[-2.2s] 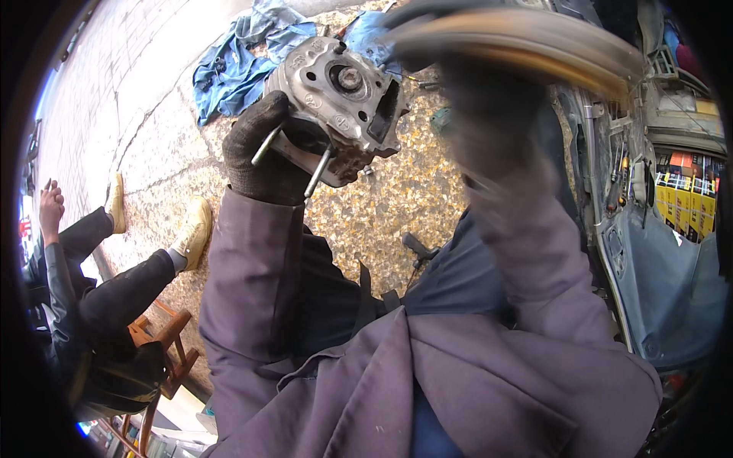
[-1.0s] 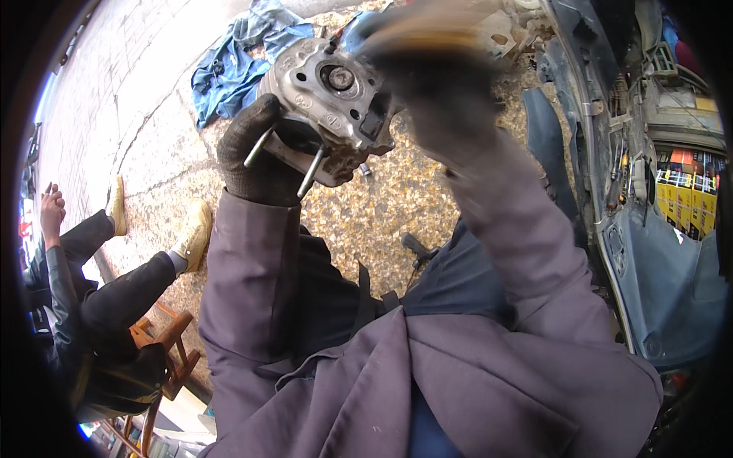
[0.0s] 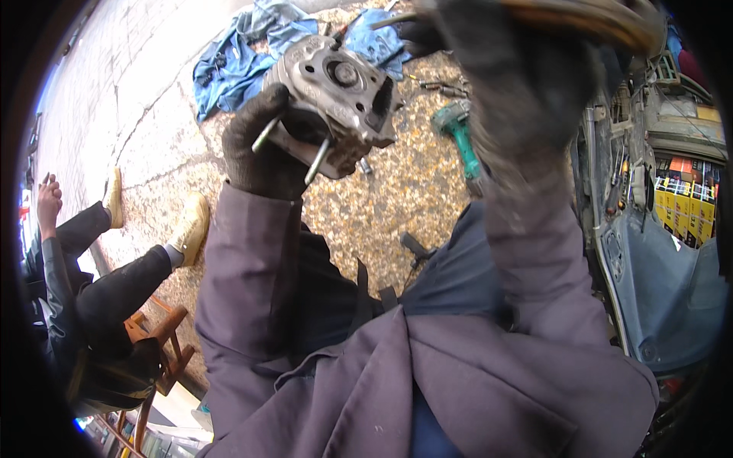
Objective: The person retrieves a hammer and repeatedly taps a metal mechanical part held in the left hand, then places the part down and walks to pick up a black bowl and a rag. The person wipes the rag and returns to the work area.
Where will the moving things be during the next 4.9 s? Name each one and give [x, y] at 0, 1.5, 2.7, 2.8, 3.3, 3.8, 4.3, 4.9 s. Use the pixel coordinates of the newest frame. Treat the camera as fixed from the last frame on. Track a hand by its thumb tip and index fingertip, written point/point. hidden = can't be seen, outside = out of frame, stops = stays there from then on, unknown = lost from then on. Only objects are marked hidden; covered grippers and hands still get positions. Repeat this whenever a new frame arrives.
orange-handled screwdriver: [527, 11] [458, 17] [398, 31] [469, 13] [406, 33] [467, 18] [497, 17] [410, 24]
right hand: [383, 44]/[409, 20] [391, 48]/[413, 15] [369, 59]/[396, 27] [367, 46]/[397, 28] [361, 56]/[377, 36] [376, 56]/[399, 33] [398, 38]/[409, 7] [374, 32]/[393, 12]

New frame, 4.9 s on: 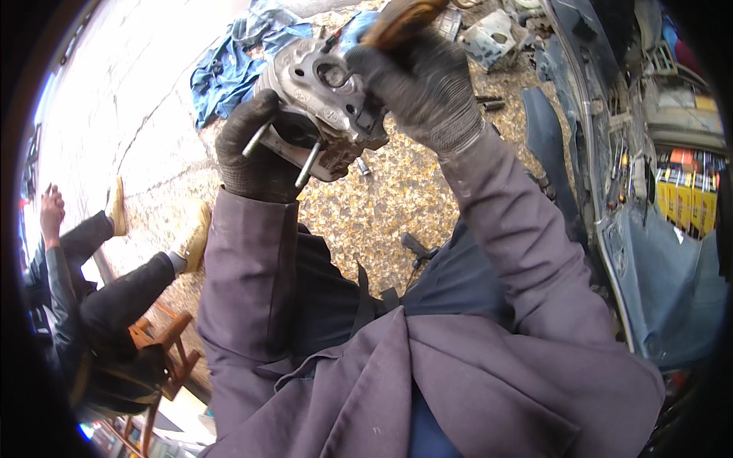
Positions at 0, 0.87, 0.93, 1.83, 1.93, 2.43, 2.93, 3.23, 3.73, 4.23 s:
orange-handled screwdriver: [396, 25] [570, 16] [544, 29] [529, 43] [409, 24] [432, 16] [401, 49] [440, 17] [414, 22] [409, 21]
left hand: [260, 99]/[293, 86] [256, 107]/[299, 84] [255, 107]/[299, 81] [248, 105]/[296, 74] [256, 103]/[298, 78] [254, 105]/[294, 78] [249, 108]/[290, 84] [243, 108]/[294, 73] [256, 114]/[297, 81] [256, 114]/[303, 80]
right hand: [360, 35]/[379, 14] [415, 23]/[422, 26] [398, 35]/[406, 34] [362, 38]/[366, 25] [339, 42]/[353, 42] [356, 40]/[385, 26] [345, 66]/[362, 54] [364, 46]/[372, 37] [353, 53]/[365, 56] [345, 47]/[355, 57]

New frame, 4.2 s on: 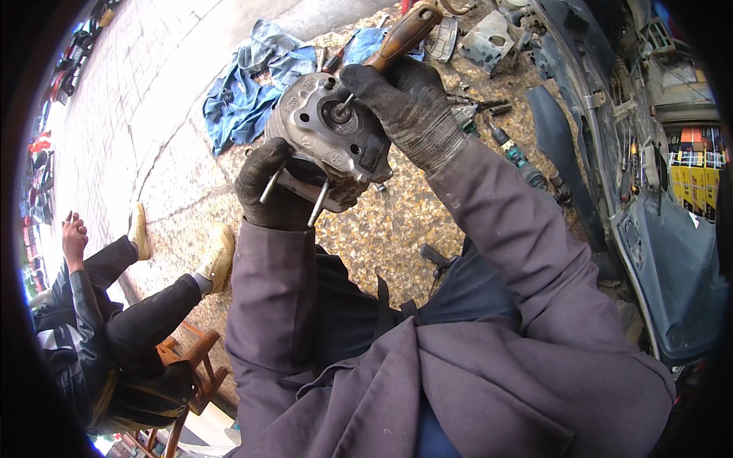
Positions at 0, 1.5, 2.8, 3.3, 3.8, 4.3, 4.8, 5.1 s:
metal engine cylinder head: [329, 137] [320, 145] [220, 161] [234, 143] [243, 108] [252, 120] stops
orange-handled screwdriver: [397, 44] [318, 97] [414, 32] [490, 82] [551, 132] [537, 113] [569, 104] [628, 142]
left hand: [266, 147]/[307, 111] [282, 150]/[298, 143] [187, 174]/[197, 157] [220, 136]/[227, 129] [250, 102]/[237, 98] [269, 128]/[259, 127] [222, 119]/[226, 106] [267, 82]/[285, 63]
right hand: [340, 77]/[352, 83] [342, 118]/[344, 104] [402, 52]/[406, 58] [487, 108]/[488, 102] [542, 156]/[542, 145] [528, 138]/[531, 128] [563, 122]/[560, 110] [614, 154]/[627, 151]

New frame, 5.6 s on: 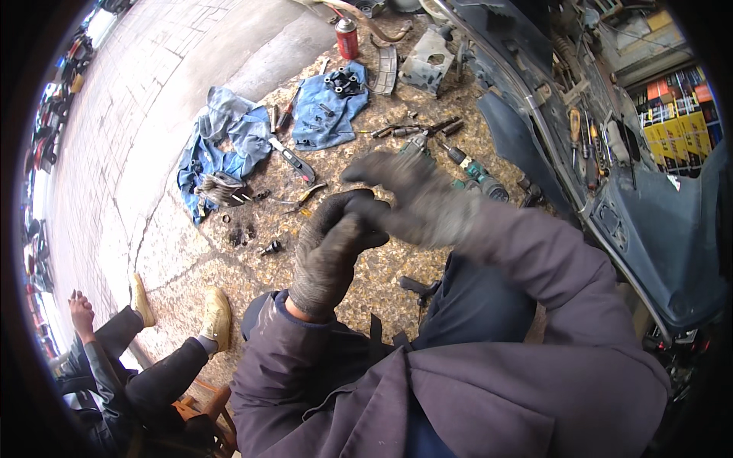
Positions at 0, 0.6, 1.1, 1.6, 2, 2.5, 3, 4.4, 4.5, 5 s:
left hand: [343, 219]/[364, 195] [298, 223]/[336, 210] [324, 217]/[352, 220] [355, 275]/[361, 274] unknown
right hand: [364, 204]/[357, 178] [306, 210]/[324, 201] [365, 209]/[376, 207] [409, 293]/[419, 289] [625, 331]/[605, 298] unknown

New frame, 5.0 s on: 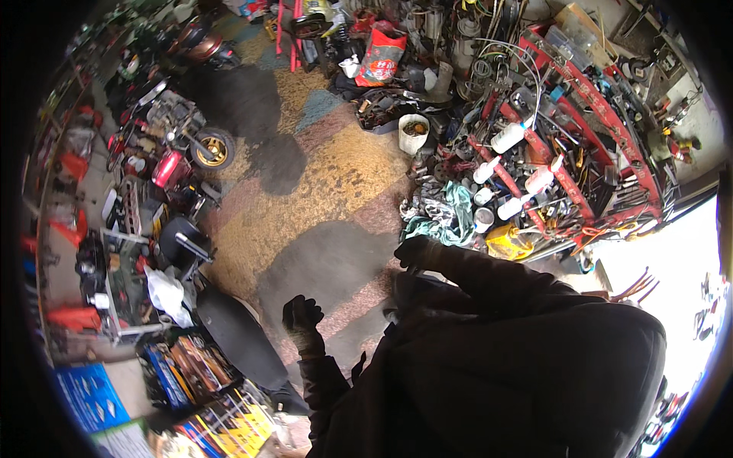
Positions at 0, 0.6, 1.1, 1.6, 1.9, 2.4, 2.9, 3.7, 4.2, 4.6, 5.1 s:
black oily bowl: [312, 25] [312, 25] [312, 25] [312, 25] [312, 25] [307, 28] [310, 1] outside outside outside outside
left hand: [297, 299]/[302, 298] [228, 200]/[234, 202] [224, 114]/[226, 118] [236, 63]/[237, 66] [233, 61]/[233, 64] [236, 50]/[236, 53] [276, 15]/[277, 17] outside outside outside outside
right hand: [397, 253]/[393, 258] [290, 146]/[295, 154] [305, 86]/[307, 93] [306, 49]/[306, 52] [311, 38]/[312, 42] [314, 38]/[314, 42] [316, 12]/[314, 16] outside stops

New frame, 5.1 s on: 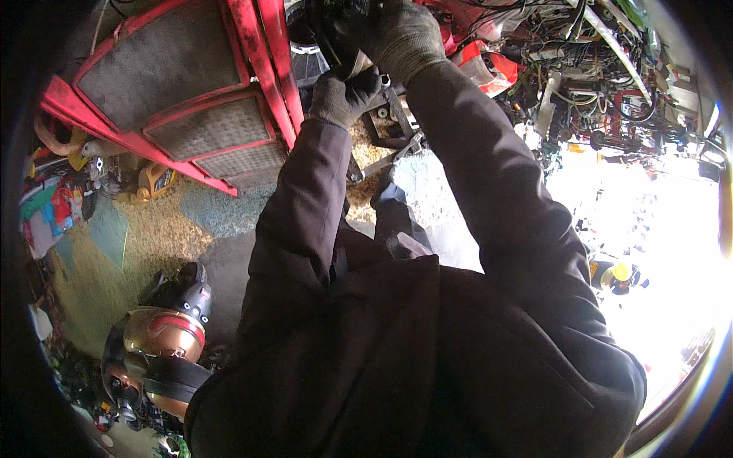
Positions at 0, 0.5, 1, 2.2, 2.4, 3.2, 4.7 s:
black oily bowl: [344, 29] [353, 25] [357, 12] [343, 102] [343, 119] [330, 127] [534, 175]
left hand: [346, 60]/[348, 60] [354, 71]/[356, 69] [350, 73]/[356, 67] [296, 148]/[293, 131] [301, 161]/[301, 144] [310, 160]/[303, 158] [534, 182]/[528, 180]
right hand: [337, 28]/[369, 21] [366, 37]/[398, 27] [349, 37]/[386, 26] [429, 234]/[430, 237] [428, 241]/[432, 240] [448, 269]/[446, 268] [555, 256]/[551, 256]

